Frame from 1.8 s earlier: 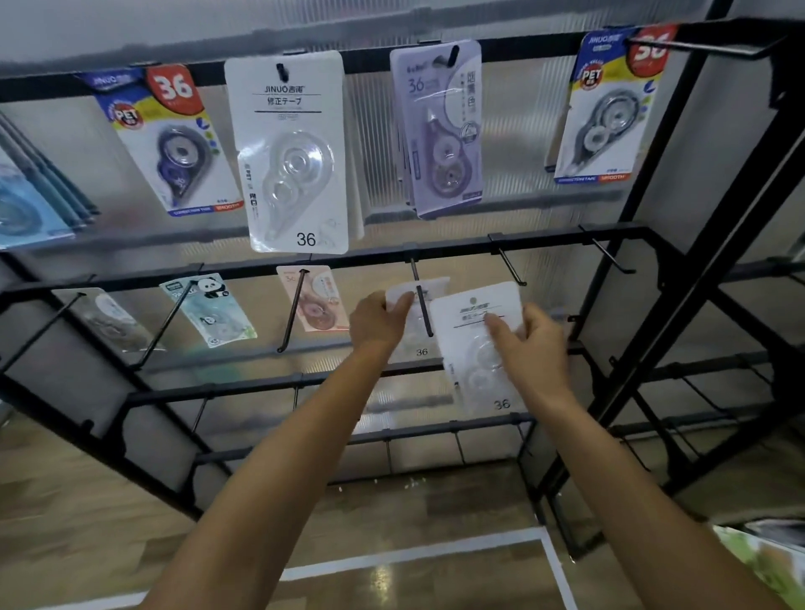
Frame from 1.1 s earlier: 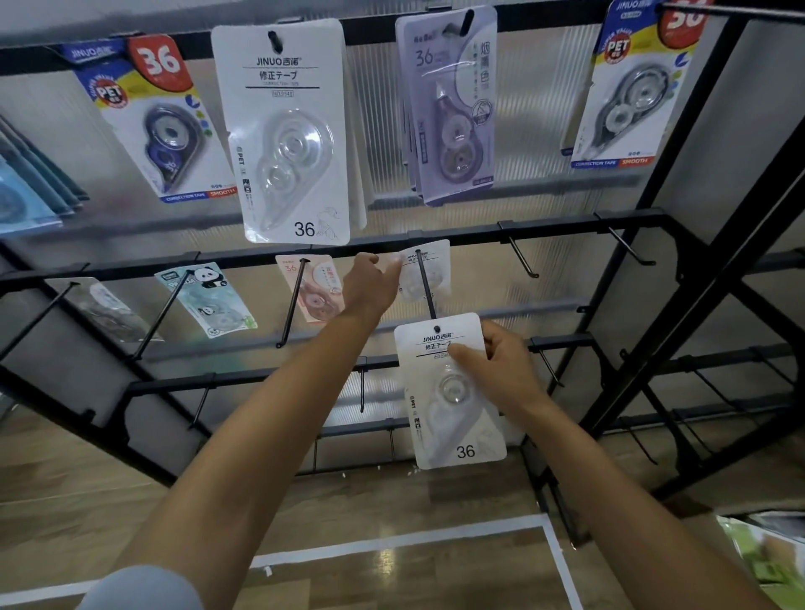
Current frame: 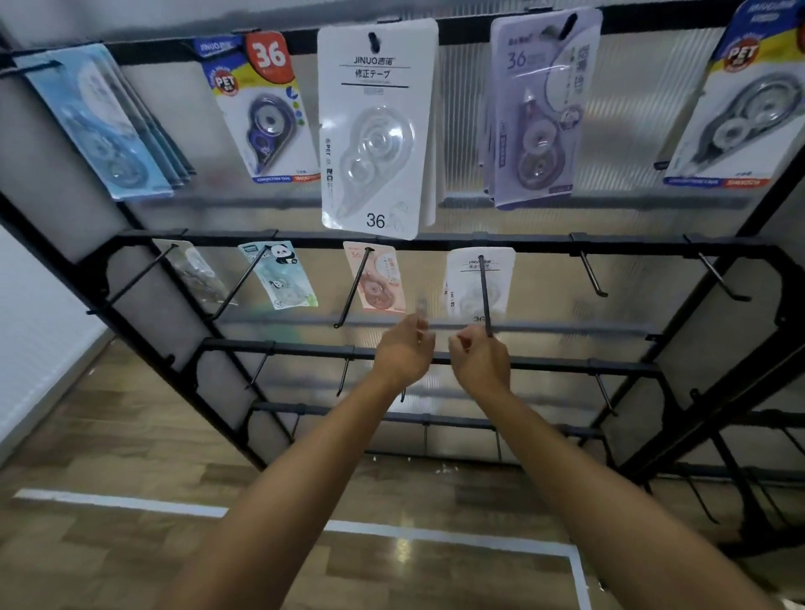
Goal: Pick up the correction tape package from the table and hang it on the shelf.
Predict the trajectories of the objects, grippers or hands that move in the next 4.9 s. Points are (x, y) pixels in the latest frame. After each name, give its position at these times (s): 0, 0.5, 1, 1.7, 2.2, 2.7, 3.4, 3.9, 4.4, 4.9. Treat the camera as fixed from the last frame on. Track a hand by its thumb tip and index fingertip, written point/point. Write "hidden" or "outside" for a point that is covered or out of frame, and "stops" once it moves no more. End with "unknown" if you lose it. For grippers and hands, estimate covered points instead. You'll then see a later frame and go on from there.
left hand: (431, 327)/(425, 328) (167, 468)/(181, 462) outside outside unknown
right hand: (456, 336)/(456, 346) (177, 475)/(171, 472) outside outside unknown

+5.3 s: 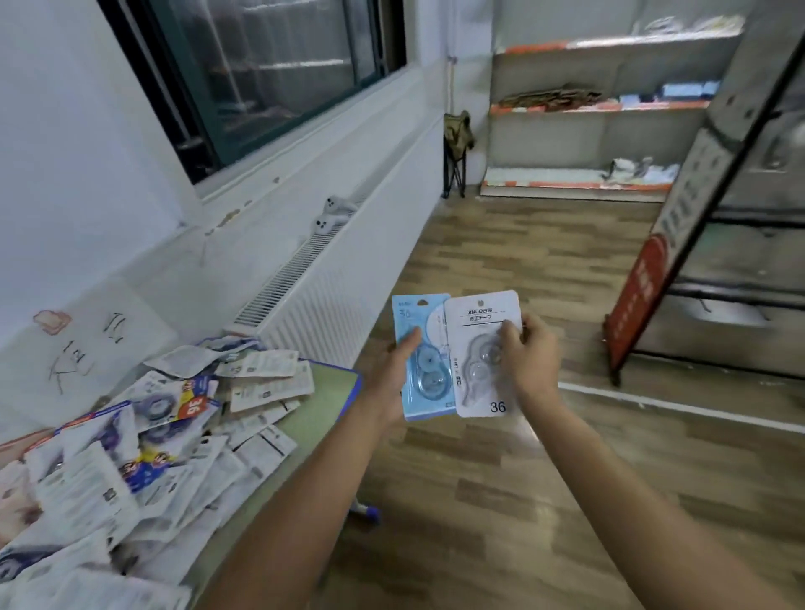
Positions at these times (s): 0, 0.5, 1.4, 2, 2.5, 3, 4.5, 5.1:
light blue correction tape package: (424, 356) (648, 323) outside outside outside outside outside outside
white correction tape package: (484, 355) (713, 346) outside outside outside outside outside outside
left hand: (421, 332)/(435, 336) (652, 305)/(665, 307) outside outside outside outside outside outside
right hand: (511, 325)/(504, 337) (785, 320)/(767, 324) outside outside outside outside outside outside

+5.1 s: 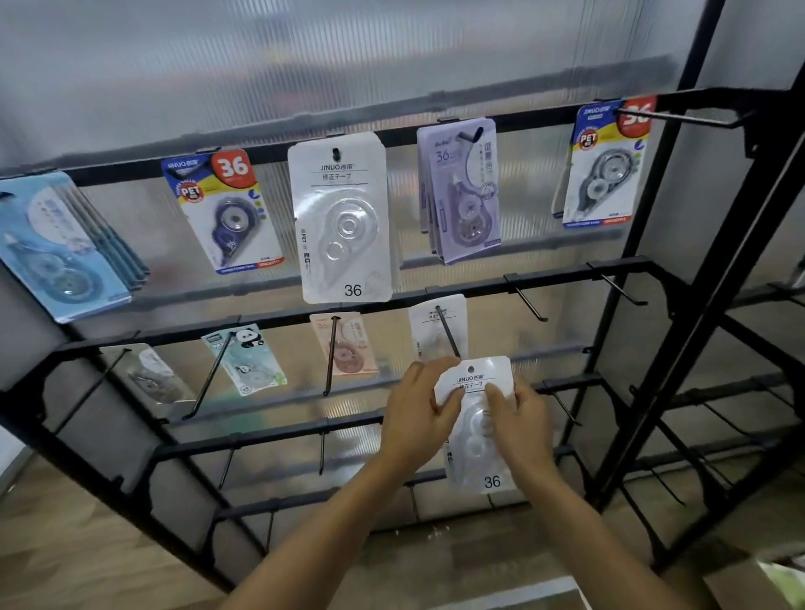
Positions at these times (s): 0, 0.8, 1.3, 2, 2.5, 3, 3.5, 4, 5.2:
white correction tape package: (478, 424) (459, 385) (441, 336) hidden hidden hidden hidden hidden hidden
left hand: (460, 387)/(458, 359) (443, 382)/(433, 341) (410, 406)/(397, 372) outside unknown
right hand: (490, 384)/(484, 383) (471, 356)/(471, 363) (455, 332)/(475, 340) outside unknown

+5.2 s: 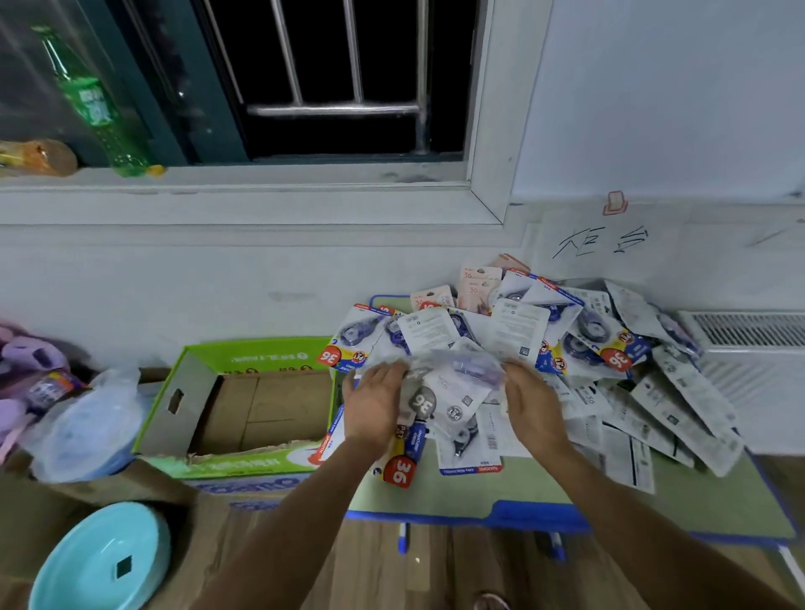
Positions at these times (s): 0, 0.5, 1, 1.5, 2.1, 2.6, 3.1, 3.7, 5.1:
red, blue and yellow correction tape package: (419, 392) (504, 383) (779, 590) hidden hidden hidden hidden hidden hidden
purple correction tape package: (463, 384) (570, 402) outside hidden hidden hidden hidden hidden hidden
left hand: (387, 386)/(402, 359) (484, 350)/(492, 358) outside/(765, 537) unknown
right hand: (509, 381)/(498, 376) (606, 421)/(592, 434) outside unknown

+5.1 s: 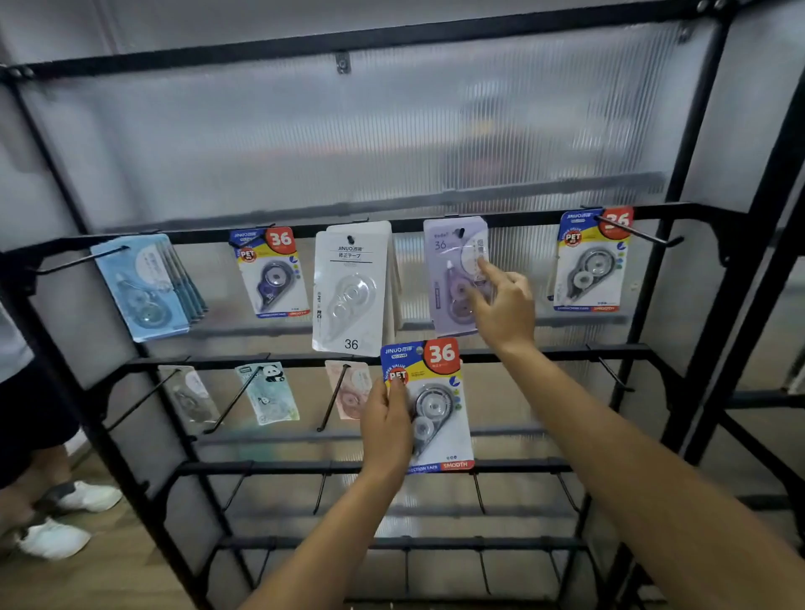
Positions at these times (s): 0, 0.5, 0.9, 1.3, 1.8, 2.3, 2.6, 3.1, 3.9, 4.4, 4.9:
red, blue and yellow correction tape package: (429, 405) (520, 359) (684, 315) (678, 307) (614, 280) (599, 262) (596, 269) stops
left hand: (397, 377)/(411, 385) (490, 325)/(511, 332) (549, 358)/(558, 370) (548, 376)/(557, 389) (549, 373)/(544, 370) (542, 370)/(532, 362) (487, 411)/(483, 391) outside unknown
right hand: (468, 282)/(485, 257) (530, 339)/(564, 295) (709, 288)/(720, 258) (701, 280)/(708, 256) (624, 272)/(632, 243) (584, 300)/(612, 263) (513, 388)/(522, 356) outside unknown

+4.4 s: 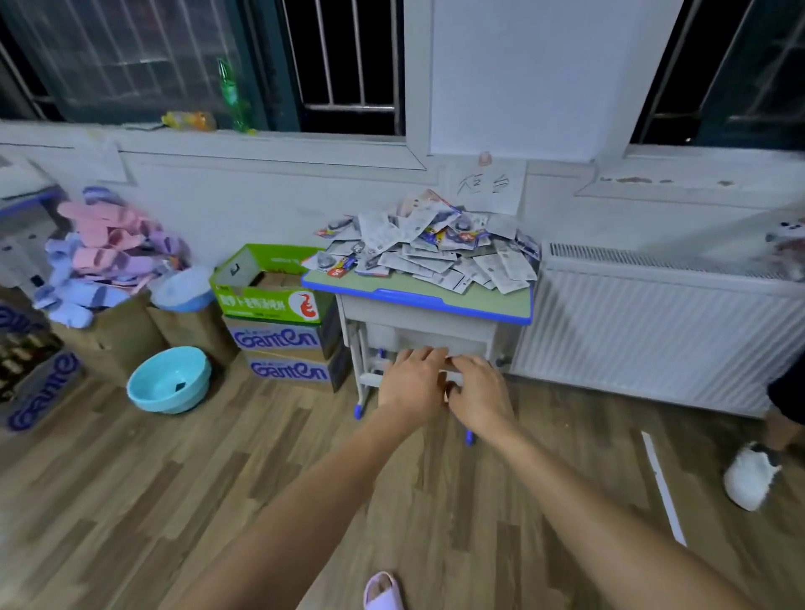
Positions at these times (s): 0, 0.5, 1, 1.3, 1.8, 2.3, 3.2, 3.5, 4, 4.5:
red, blue and yellow correction tape package: (382, 238) (382, 238) (382, 238) (391, 237) (393, 243) (395, 239) (478, 267) (507, 344) outside hidden
white correction tape package: (416, 223) (416, 223) (416, 223) (417, 220) (417, 227) (431, 216) (504, 287) (513, 382) outside hidden
left hand: (444, 376)/(443, 346) (385, 266)/(386, 252) (380, 233)/(374, 226) (389, 232)/(379, 218) (389, 240)/(385, 225) (399, 219)/(398, 209) (481, 247)/(488, 241) (509, 327)/(507, 333) outside unknown
right hand: (455, 384)/(446, 356) (404, 275)/(405, 265) (404, 235)/(414, 232) (410, 227)/(427, 225) (412, 229)/(428, 229) (429, 222)/(435, 219) (510, 293)/(512, 286) (521, 408)/(523, 385) outside unknown

